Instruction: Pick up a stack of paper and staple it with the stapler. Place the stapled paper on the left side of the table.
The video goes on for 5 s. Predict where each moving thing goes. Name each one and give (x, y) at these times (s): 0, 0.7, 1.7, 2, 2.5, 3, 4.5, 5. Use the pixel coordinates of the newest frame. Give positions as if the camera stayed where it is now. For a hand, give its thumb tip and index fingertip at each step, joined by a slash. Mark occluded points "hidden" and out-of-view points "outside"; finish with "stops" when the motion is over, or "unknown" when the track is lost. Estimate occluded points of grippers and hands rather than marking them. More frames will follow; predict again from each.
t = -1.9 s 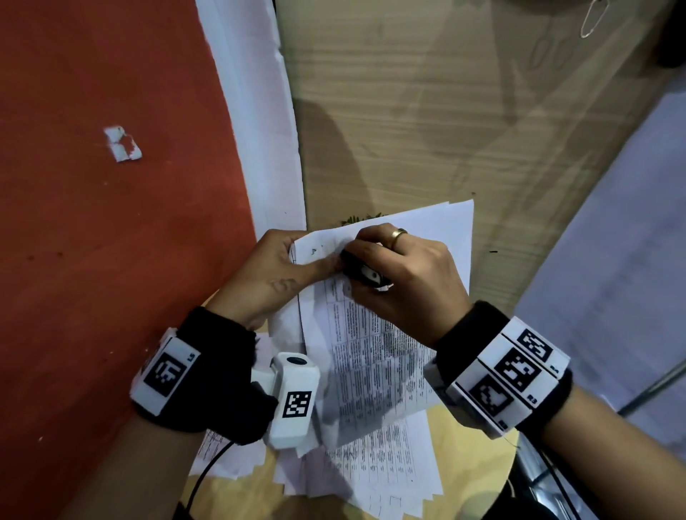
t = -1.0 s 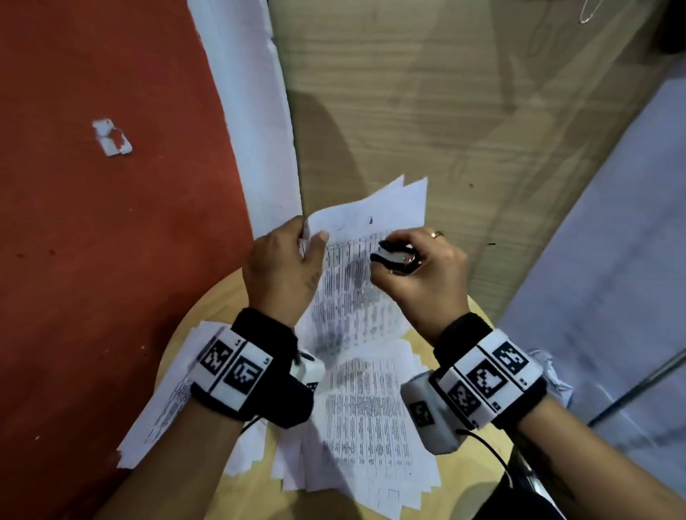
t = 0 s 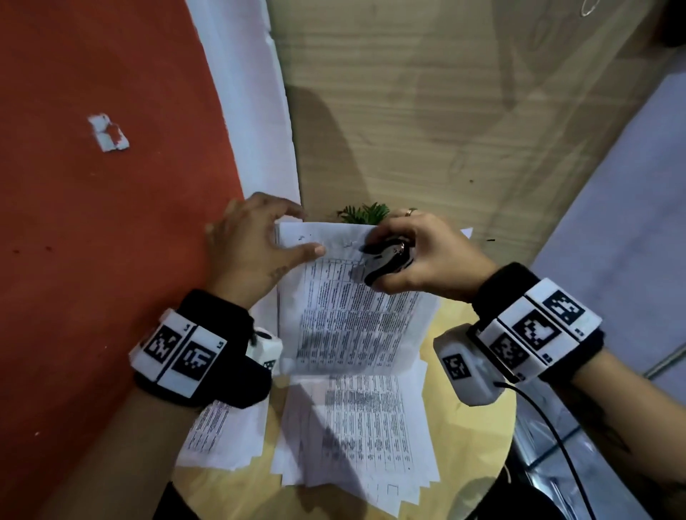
small black and red stapler: (389, 258) (371, 261) (364, 263) (364, 264) (381, 245) (394, 295) (390, 345) (387, 404)
set of printed sheets: (354, 300) (362, 338) (346, 346) (345, 345) (360, 293) (328, 291) (226, 314) (213, 376)
left hand: (331, 247)/(312, 220) (361, 255)/(356, 254) (360, 255)/(359, 249) (352, 257)/(358, 247) (348, 237)/(348, 235) (326, 241)/(314, 235) (185, 310)/(180, 300) (171, 361)/(153, 353)
right hand: (368, 284)/(364, 249) (362, 277)/(355, 238) (363, 270)/(350, 244) (359, 265)/(350, 245) (359, 253)/(360, 228) (372, 300)/(381, 287) (382, 344)/(383, 344) (382, 401)/(387, 411)

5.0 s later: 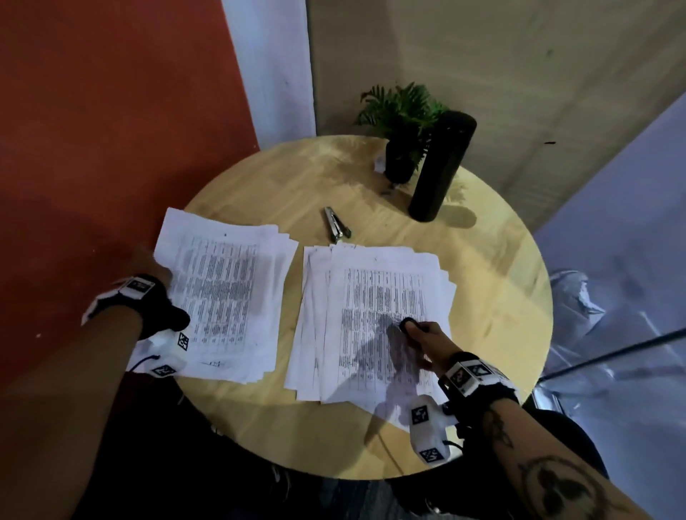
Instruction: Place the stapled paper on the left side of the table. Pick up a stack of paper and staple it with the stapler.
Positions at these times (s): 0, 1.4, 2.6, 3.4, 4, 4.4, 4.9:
small black and red stapler: (412, 327) (455, 257) (614, 120) (441, 93) (439, 98) (422, 113) (445, 91)
set of printed sheets: (214, 292) (174, 426) stops
set of printed sheets: (377, 327) (389, 289) (475, 175) (480, 301) (453, 323) (435, 339) (480, 334)
left hand: (168, 269)/(147, 259) (338, 264)/(339, 252) (382, 73)/(362, 79) (426, 48)/(396, 85) (410, 94)/(425, 94) (402, 100)/(415, 102) (400, 87)/(407, 81)
right hand: (405, 324)/(412, 335) (443, 261)/(451, 248) (645, 135)/(611, 102) (417, 136)/(419, 26) (422, 135)/(422, 43) (407, 135)/(410, 68) (408, 109)/(420, 50)

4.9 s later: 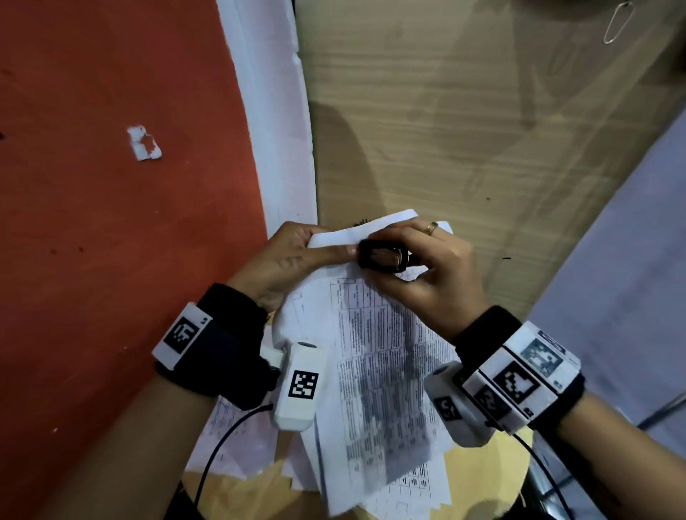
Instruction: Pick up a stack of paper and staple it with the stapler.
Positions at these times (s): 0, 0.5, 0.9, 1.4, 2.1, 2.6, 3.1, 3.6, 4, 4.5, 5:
small black and red stapler: (384, 256) (420, 243) (384, 269) (381, 254) (398, 279) (392, 259) (411, 235) (402, 269) (383, 268) (377, 270) (376, 271)
set of printed sheets: (375, 359) (369, 335) (365, 322) (362, 328) (350, 314) (332, 334) (347, 334) (352, 345) (368, 356) (360, 356) (349, 347)
left hand: (361, 255)/(367, 249) (349, 250)/(353, 252) (366, 245)/(367, 250) (358, 246)/(363, 254) (349, 240)/(329, 255) (344, 253)/(345, 246) (368, 266)/(364, 256) (362, 265)/(372, 255) (369, 263)/(375, 260) (372, 267)/(376, 266) (374, 268)/(376, 267)
right hand: (366, 264)/(370, 238) (397, 249)/(409, 233) (356, 259)/(361, 267) (355, 251)/(363, 263) (385, 275)/(391, 281) (381, 255)/(371, 221) (380, 233)/(388, 236) (369, 285)/(383, 250) (364, 283)/(370, 241) (362, 282)/(365, 246) (360, 281)/(363, 247)

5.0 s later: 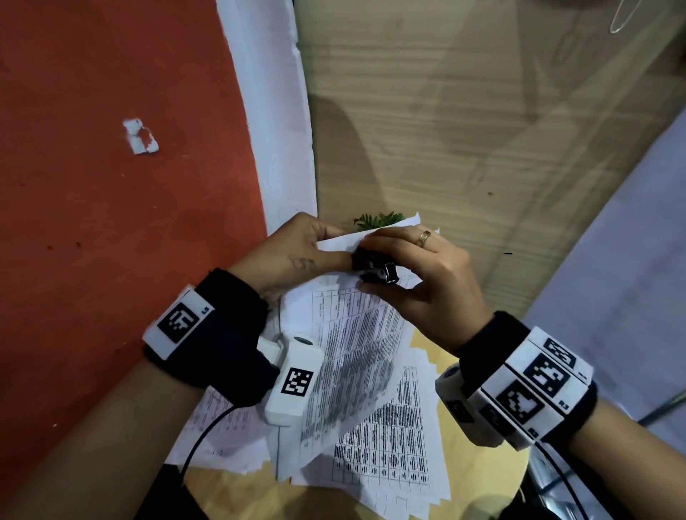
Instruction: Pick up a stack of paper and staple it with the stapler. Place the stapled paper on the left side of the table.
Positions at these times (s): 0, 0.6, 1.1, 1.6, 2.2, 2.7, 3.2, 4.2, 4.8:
small black and red stapler: (376, 266) (388, 257) (408, 239) (411, 291) (433, 269) (415, 348) (405, 418) (406, 419) (420, 326)
set of printed sheets: (348, 343) (359, 340) (373, 322) (353, 306) (364, 252) (269, 322) (230, 382) (223, 427) (223, 427)
set of printed sheets: (381, 445) (381, 445) (381, 445) (381, 445) (381, 445) (381, 445) (381, 445) (404, 380) (387, 356)
left hand: (374, 263)/(376, 262) (364, 260)/(375, 246) (354, 248)/(356, 251) (336, 254)/(335, 254) (274, 232)/(276, 219) (221, 290)/(218, 277) (199, 369)/(167, 347) (352, 365)/(334, 359) (344, 343)/(341, 324)
right hand: (359, 277)/(362, 242) (359, 275)/(364, 241) (372, 259)/(388, 227) (389, 314)/(393, 288) (439, 288)/(414, 260) (398, 351)/(402, 345) (396, 408)/(395, 411) (395, 411)/(402, 410) (400, 344)/(407, 319)

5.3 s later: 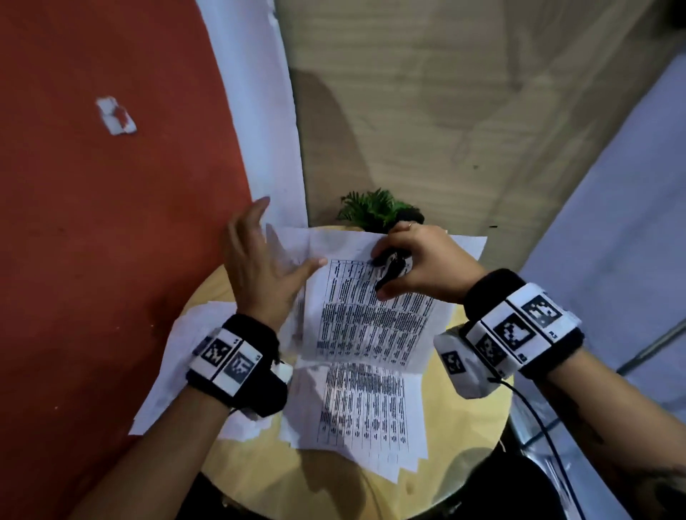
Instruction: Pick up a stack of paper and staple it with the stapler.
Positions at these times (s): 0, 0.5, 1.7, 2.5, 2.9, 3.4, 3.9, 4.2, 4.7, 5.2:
small black and red stapler: (392, 267) (394, 224) (353, 196) (361, 211) (363, 210) (369, 200) (373, 252) (374, 233) (378, 232) (372, 233)
set of printed sheets: (370, 302) (360, 244) (340, 249) (358, 263) (349, 270) (352, 250) (327, 243) (330, 261) (339, 270) (352, 289)
left hand: (328, 259)/(274, 209) (361, 191)/(341, 192) (347, 186)/(338, 192) (364, 211)/(346, 209) (347, 210)/(350, 205) (352, 199)/(346, 195) (332, 205)/(325, 207) (338, 222)/(327, 215) (360, 225)/(343, 226) (364, 226)/(359, 223)
right hand: (374, 298)/(372, 262) (366, 265)/(363, 215) (337, 212)/(342, 170) (350, 215)/(351, 194) (347, 213)/(352, 196) (340, 212)/(353, 185) (364, 264)/(370, 248) (363, 259)/(362, 225) (358, 259)/(358, 222) (358, 242)/(363, 210)

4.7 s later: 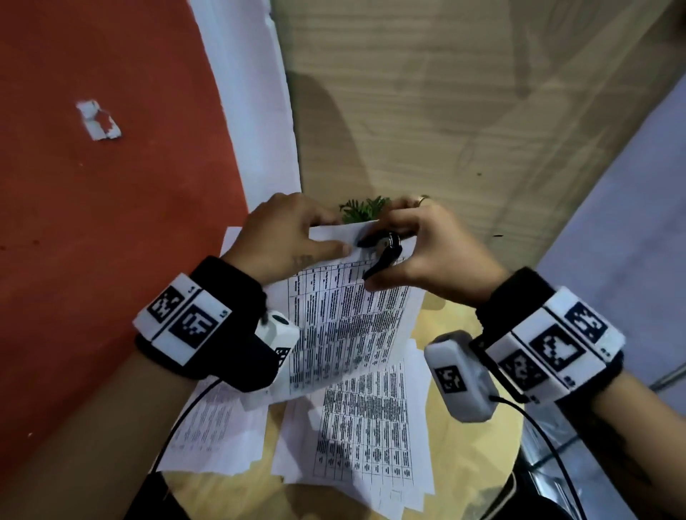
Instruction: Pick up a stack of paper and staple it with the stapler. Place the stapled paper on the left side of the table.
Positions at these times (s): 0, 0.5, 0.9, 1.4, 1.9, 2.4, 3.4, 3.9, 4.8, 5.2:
small black and red stapler: (383, 252) (376, 255) (373, 256) (376, 247) (400, 237) (397, 318) (400, 287) (389, 361) (396, 406) (395, 408)
set of printed sheets: (338, 313) (354, 338) (346, 349) (345, 337) (351, 315) (311, 316) (326, 297) (218, 346) (209, 388) (209, 388)
left hand: (362, 245)/(343, 245) (367, 247)/(361, 242) (363, 248)/(367, 241) (357, 243)/(367, 232) (343, 229)/(337, 228) (322, 244)/(319, 241) (278, 291)/(266, 270) (171, 331)/(171, 323) (290, 365)/(281, 349) (344, 367)/(314, 359)
right hand: (360, 284)/(359, 241) (360, 265)/(365, 228) (360, 260)/(365, 233) (352, 250)/(361, 227) (362, 249)/(378, 225) (376, 337)/(386, 316) (405, 301)/(386, 277) (376, 360)/(376, 358) (383, 399)/(389, 402) (386, 402)/(389, 405)

